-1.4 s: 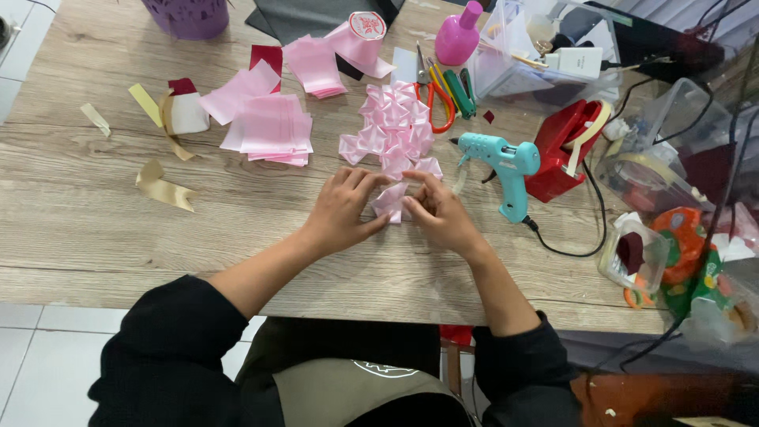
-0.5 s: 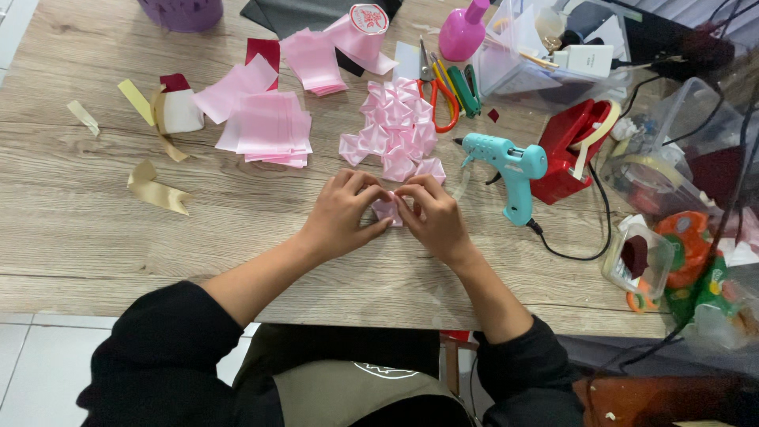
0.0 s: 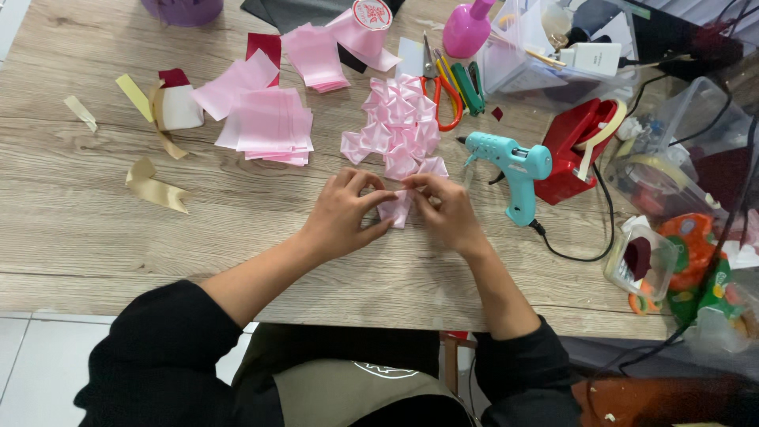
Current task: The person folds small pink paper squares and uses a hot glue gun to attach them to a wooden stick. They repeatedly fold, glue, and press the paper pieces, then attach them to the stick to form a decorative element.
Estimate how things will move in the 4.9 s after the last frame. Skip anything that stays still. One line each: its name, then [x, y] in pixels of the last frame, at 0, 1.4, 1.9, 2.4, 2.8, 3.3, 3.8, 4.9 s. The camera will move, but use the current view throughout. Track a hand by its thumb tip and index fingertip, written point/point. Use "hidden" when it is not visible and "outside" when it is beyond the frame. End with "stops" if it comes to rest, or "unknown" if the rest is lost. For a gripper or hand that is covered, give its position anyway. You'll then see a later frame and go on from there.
folded pink ribbon petal: [396, 208] [396, 214] [393, 211] [398, 199] [392, 186] [348, 143] [372, 167] [387, 192]
left hand: [390, 223]/[392, 200] [390, 224]/[393, 199] [390, 222]/[387, 195] [385, 209]/[388, 171] [385, 199]/[375, 163] [345, 153]/[325, 130] [368, 183]/[349, 151] [371, 192]/[376, 189]
right hand: [412, 193]/[404, 183] [411, 210]/[403, 207] [411, 222]/[407, 221] [408, 208]/[405, 201] [400, 204]/[405, 195] [404, 219]/[397, 232] [408, 215]/[409, 215] [461, 177]/[469, 174]

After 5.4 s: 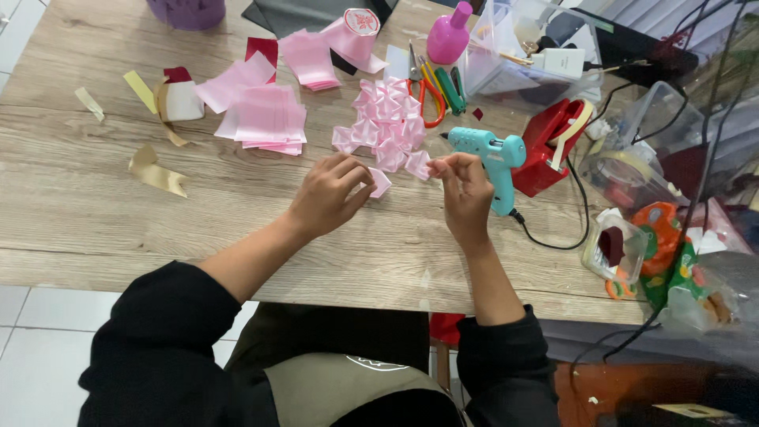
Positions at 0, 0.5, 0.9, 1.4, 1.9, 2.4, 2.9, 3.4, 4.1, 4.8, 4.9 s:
thin wooden stick: hidden hidden [522, 51] [611, 44] [418, 160] [399, 156] [392, 146] [393, 150] stops
turquoise hot glue gun: [491, 152] [491, 152] [491, 152] [491, 152] [491, 152] [492, 147] [500, 145] [462, 175] [467, 175] [467, 175] [474, 171]
left hand: [372, 186]/[367, 186] [374, 180]/[371, 184] [386, 195]/[375, 197] [376, 178]/[377, 178] [389, 191]/[387, 174] [375, 182]/[384, 170] [366, 170]/[374, 167] [368, 171]/[376, 169] stops
right hand: [439, 159]/[443, 166] [488, 136]/[490, 147] [530, 61]/[531, 47] [668, 125]/[689, 104] [453, 140]/[458, 125] [472, 164]/[506, 136] [469, 153]/[469, 156] [443, 179]/[455, 179] [446, 179]/[461, 183] [447, 176]/[460, 182] [453, 176]/[467, 181]

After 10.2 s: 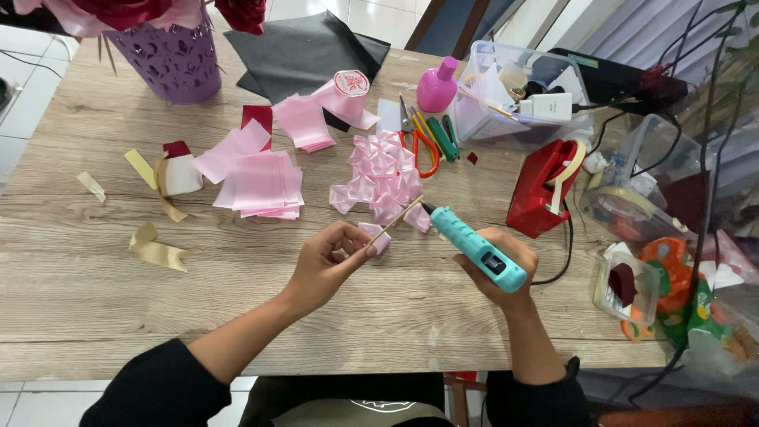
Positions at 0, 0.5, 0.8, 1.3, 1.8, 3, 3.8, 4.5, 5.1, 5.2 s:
folded pink ribbon petal: [376, 238] [376, 238] [376, 238] [376, 238] [376, 238] [376, 238] [369, 253] [353, 254] [363, 236] [364, 235]
thin wooden stick: [394, 222] [395, 222] [395, 222] [394, 222] [394, 222] [363, 241] [371, 193] [362, 199] [332, 182] [335, 182]
turquoise hot glue gun: [478, 248] [474, 252] [475, 252] [480, 247] [478, 250] [489, 241] [497, 233] [465, 242] [440, 250] [438, 250]
left hand: [375, 249]/[368, 243] [373, 249]/[369, 243] [372, 248]/[371, 245] [369, 247]/[372, 245] [370, 243]/[375, 248] [357, 233]/[367, 244] [366, 254]/[356, 240] [349, 255]/[338, 244] [355, 233]/[330, 236] [358, 233]/[331, 238]
right hand: [456, 249]/[469, 247] [453, 254]/[466, 252] [452, 254]/[467, 251] [457, 249]/[470, 247] [458, 252]/[469, 250] [464, 244]/[479, 242] [474, 235]/[491, 242] [443, 249]/[464, 248] [422, 259]/[435, 253] [418, 260]/[431, 253]

